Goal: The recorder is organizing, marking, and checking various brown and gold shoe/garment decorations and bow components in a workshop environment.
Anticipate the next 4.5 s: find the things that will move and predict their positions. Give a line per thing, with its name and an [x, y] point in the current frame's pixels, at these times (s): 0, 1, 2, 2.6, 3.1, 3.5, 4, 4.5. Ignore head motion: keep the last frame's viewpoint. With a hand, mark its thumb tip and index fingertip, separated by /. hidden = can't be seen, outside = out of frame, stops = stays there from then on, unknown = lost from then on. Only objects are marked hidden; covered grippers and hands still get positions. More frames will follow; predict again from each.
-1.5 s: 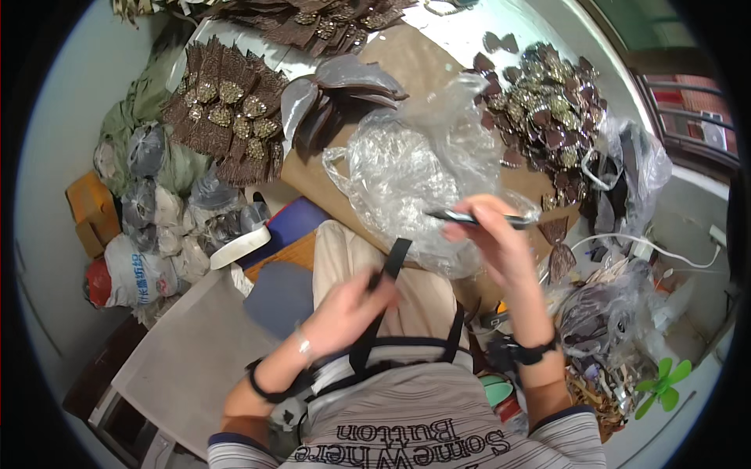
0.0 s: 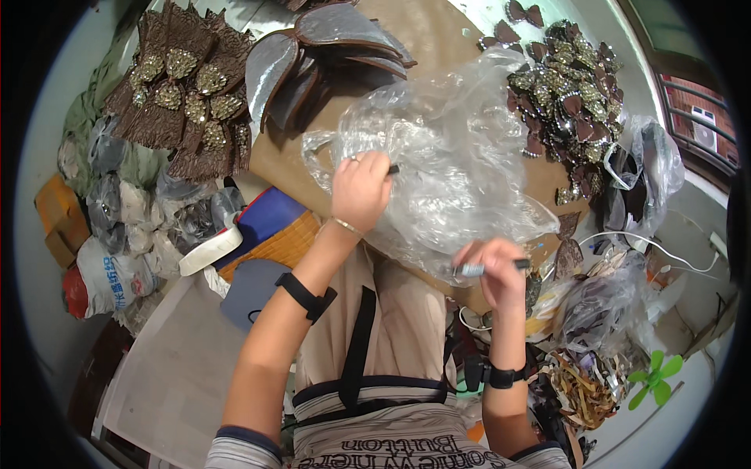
black marker pen: [493, 267] [449, 228] [518, 222] [506, 285] [387, 130] hidden outside outside
clear plastic bag with pen mark: [399, 193] [399, 193] [399, 193] [399, 193] [399, 193] [399, 193] [399, 193] [461, 188]
crumpled clear plastic bag: [452, 152] [479, 138] [522, 170] [522, 170] [485, 154] outside [582, 12] [582, 12]
left hand: [393, 183]/[386, 167] [434, 146]/[427, 125] [430, 199]/[428, 189] [471, 326]/[458, 338] [366, 190]/[362, 209] unknown
right hand: [488, 255]/[476, 258] [435, 217]/[436, 210] [527, 201]/[509, 207] [502, 262]/[491, 296] [434, 197]/[446, 177] unknown

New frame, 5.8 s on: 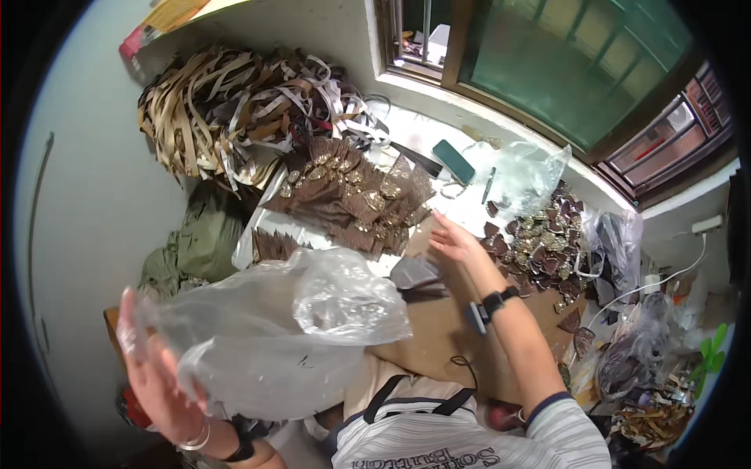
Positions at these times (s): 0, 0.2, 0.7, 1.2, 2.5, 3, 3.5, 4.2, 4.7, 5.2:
clear plastic bag with pen mark: [276, 328] [240, 255] [254, 194] [262, 184] [459, 186] [473, 207] [446, 220] [462, 199] stops
stack of brown and gold lace bows: [390, 205] [391, 208] [383, 212] [376, 211] [520, 283] [452, 229] [458, 201] [460, 191] stops
stack of brown and gold lace bows: [356, 199] [356, 199] [356, 199] [356, 199] [356, 199] [356, 199] [356, 199] [351, 184] [356, 192] [351, 196]
left hand: [146, 341]/[135, 289] [129, 253]/[126, 230] [180, 201]/[179, 190] [194, 191]/[201, 178] [394, 267]/[415, 229] [387, 186]/[412, 199] [399, 226]/[398, 219] [349, 222]/[346, 195] [355, 223]/[354, 197] [313, 200]/[320, 199]
right hand: [440, 211]/[439, 219] [420, 202]/[428, 221] [391, 201]/[399, 214] [380, 204]/[400, 201] [518, 251]/[507, 237] [491, 217]/[487, 213] [463, 209]/[453, 208] [340, 169]/[366, 174] [351, 176]/[371, 172] [361, 177]/[366, 172]

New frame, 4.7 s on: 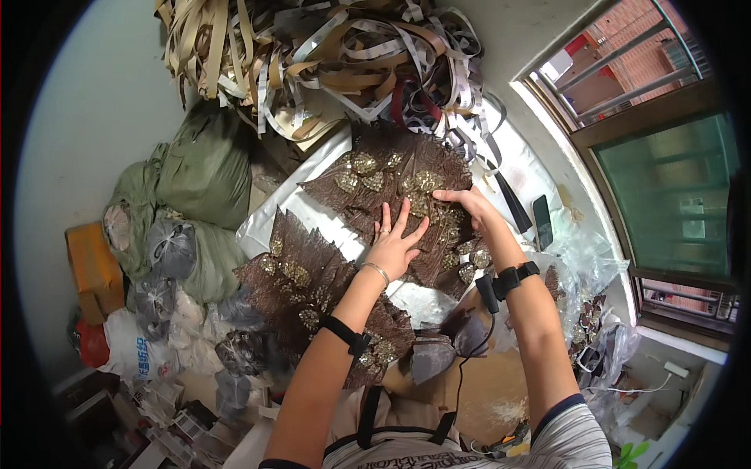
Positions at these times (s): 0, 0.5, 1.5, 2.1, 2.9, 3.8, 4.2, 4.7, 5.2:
clear plastic bag with pen mark: [552, 287] [552, 287] [532, 312] [555, 299] [546, 292] [556, 293] stops
stack of brown and gold lace bows: [425, 205] [424, 219] [645, 264] [508, 338] [514, 285] [565, 296] stops
stack of brown and gold lace bows: [408, 177] [408, 177] [408, 177] [408, 177] [408, 177] [440, 233] [442, 230] [435, 228] [474, 220]
left hand: [418, 251]/[430, 221] [383, 213]/[387, 208] [503, 312]/[479, 284] [451, 329]/[464, 324] [539, 272]/[534, 261] [431, 242]/[422, 219] [436, 246]/[424, 220] [438, 241]/[422, 216] [398, 222]/[393, 215]
right hand: [438, 194]/[450, 189] [452, 206]/[456, 197] [687, 313]/[682, 290] [575, 335]/[568, 320] [545, 300]/[554, 291] [483, 252]/[494, 232] [465, 222]/[477, 214] [445, 206]/[455, 204] [511, 215]/[514, 205]

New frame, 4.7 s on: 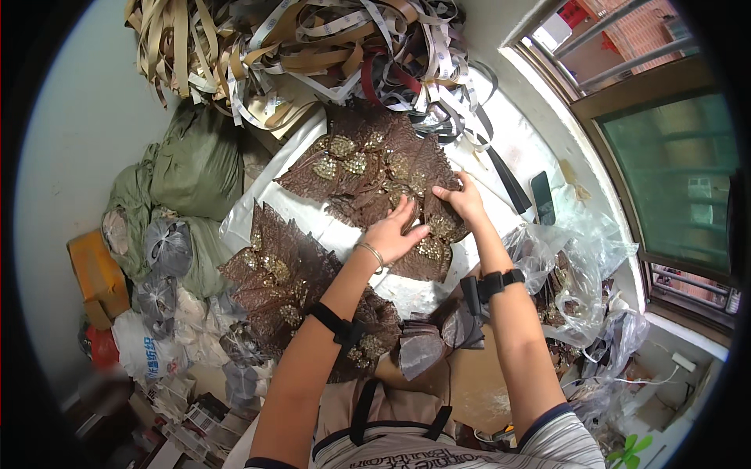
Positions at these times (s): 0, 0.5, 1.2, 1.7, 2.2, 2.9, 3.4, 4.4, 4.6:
clear plastic bag with pen mark: [557, 279] [557, 279] [562, 289] [549, 305] [546, 302] [530, 284] [530, 284] hidden hidden
stack of brown and gold lace bows: [422, 211] [458, 203] [511, 287] [526, 276] [553, 310] [552, 292] [552, 292] hidden hidden
stack of brown and gold lace bows: [346, 158] [346, 158] [346, 158] [346, 158] [346, 158] [359, 166] [361, 172] [619, 301] [600, 306]
left hand: [424, 226]/[407, 198] [377, 208]/[374, 200] [504, 292]/[505, 258] [489, 352]/[494, 325] [481, 323]/[480, 299] [338, 151]/[316, 142] [345, 170]/[340, 170] [570, 356]/[584, 259] [574, 322]/[582, 266]
right hand: [434, 186]/[446, 184] [501, 197]/[504, 185] [555, 277]/[544, 266] [570, 262]/[563, 263] [584, 334]/[587, 299] [392, 179]/[401, 187] [386, 171]/[390, 170] [596, 364]/[609, 318] [582, 346]/[586, 319]

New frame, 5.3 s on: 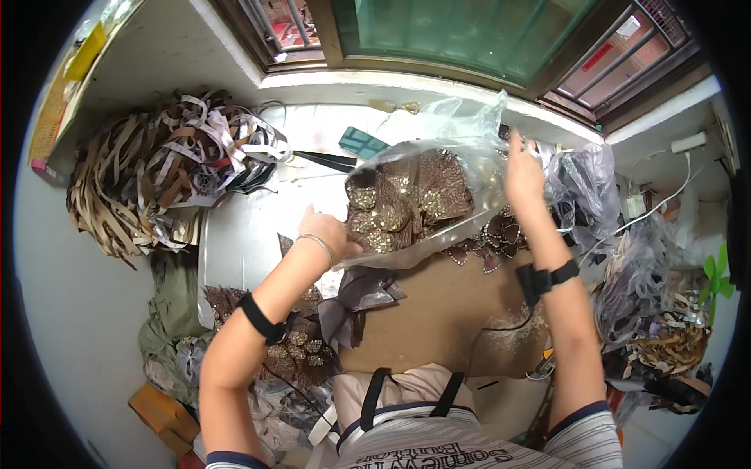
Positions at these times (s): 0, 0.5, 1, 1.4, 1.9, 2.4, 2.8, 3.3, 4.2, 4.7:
clear plastic bag with pen mark: [422, 202] [480, 361] [453, 398] [462, 405] [411, 382] [408, 343] [409, 336] [410, 342] [422, 361] [423, 361]
stack of brown and gold lace bows: [405, 202] [474, 301] [481, 377] [472, 382] [429, 368] [433, 340] [433, 336] [436, 339] [445, 348] [440, 345]
left hand: [366, 252]/[337, 236] [428, 331]/[425, 343] [466, 408]/[467, 403] [443, 410]/[445, 405] [472, 416]/[471, 408] [462, 388]/[461, 360] [451, 387]/[452, 371] [481, 362]/[479, 346] [434, 325]/[436, 326] [464, 335]/[458, 322]
right hand: [513, 168]/[515, 145] [605, 320]/[593, 325] [533, 395]/[530, 395] [546, 385]/[548, 382] [473, 407]/[449, 385] [484, 380]/[480, 377] [475, 364]/[479, 371] [491, 378]/[485, 375] [486, 371]/[501, 370] [481, 349]/[477, 338]

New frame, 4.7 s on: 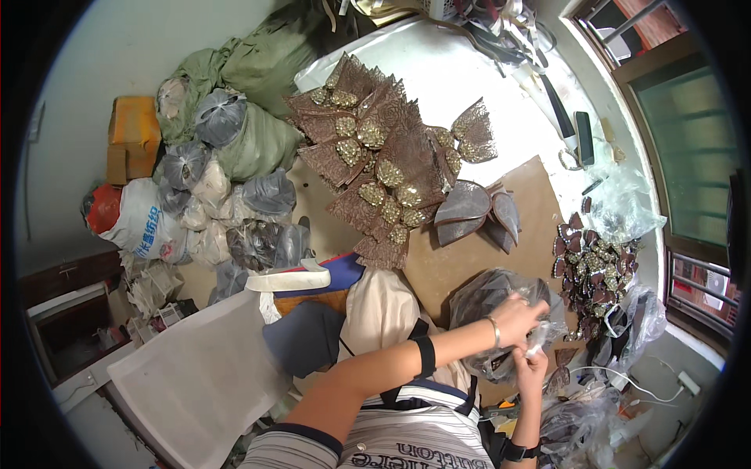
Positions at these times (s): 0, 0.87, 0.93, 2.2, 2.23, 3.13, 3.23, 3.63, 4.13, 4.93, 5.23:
clear plastic bag with pen mark: [505, 319] [505, 324] [504, 324] [508, 323] [510, 322] [299, 307] [264, 264] [222, 221] [226, 170] hidden hidden
stack of brown and gold lace bows: [505, 319] [505, 324] [504, 324] [508, 323] [510, 322] [305, 305] [267, 263] [222, 221] [226, 170] hidden hidden
single brown and gold lace bow: [460, 135] [460, 135] [460, 135] [460, 135] [460, 135] [460, 135] [460, 135] [460, 135] [460, 135] [479, 125] [475, 108]
single brown and gold lace bow: [446, 158] [446, 158] [446, 158] [446, 158] [446, 158] [446, 158] [446, 158] [446, 158] [446, 158] [492, 147] [529, 162]
left hand: [540, 330]/[548, 315] [522, 349]/[526, 345] [521, 347]/[523, 343] [524, 380]/[525, 376] [527, 385]/[527, 381] [267, 306]/[265, 324] [217, 266]/[219, 285] [181, 216]/[182, 226] [276, 87]/[284, 85] [475, 134]/[469, 129] [469, 130]/[474, 126]
right hand: [516, 353]/[519, 342] [530, 353]/[536, 358] [530, 352]/[536, 356] [523, 396]/[523, 391] [527, 400]/[526, 393] [431, 288]/[412, 281] [411, 293]/[395, 284] [412, 252]/[403, 246] [483, 169]/[486, 170] [485, 152]/[492, 150] [519, 170]/[524, 159]

